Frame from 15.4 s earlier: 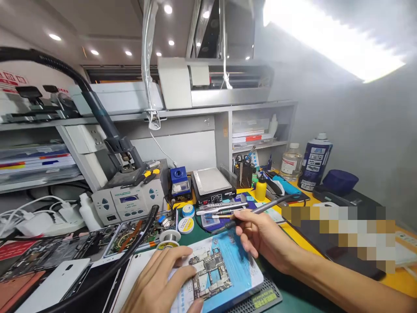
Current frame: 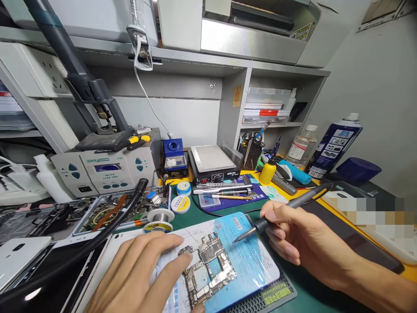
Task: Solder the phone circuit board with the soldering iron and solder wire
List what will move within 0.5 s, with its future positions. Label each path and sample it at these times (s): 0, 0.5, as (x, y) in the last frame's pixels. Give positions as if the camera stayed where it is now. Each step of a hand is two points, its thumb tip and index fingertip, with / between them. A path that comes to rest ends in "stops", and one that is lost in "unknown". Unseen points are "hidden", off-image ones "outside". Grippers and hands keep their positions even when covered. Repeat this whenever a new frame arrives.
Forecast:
soldering iron with dark grey handle: (277, 217) (290, 203)
right hand: (262, 209)/(272, 223) (267, 198)/(281, 208)

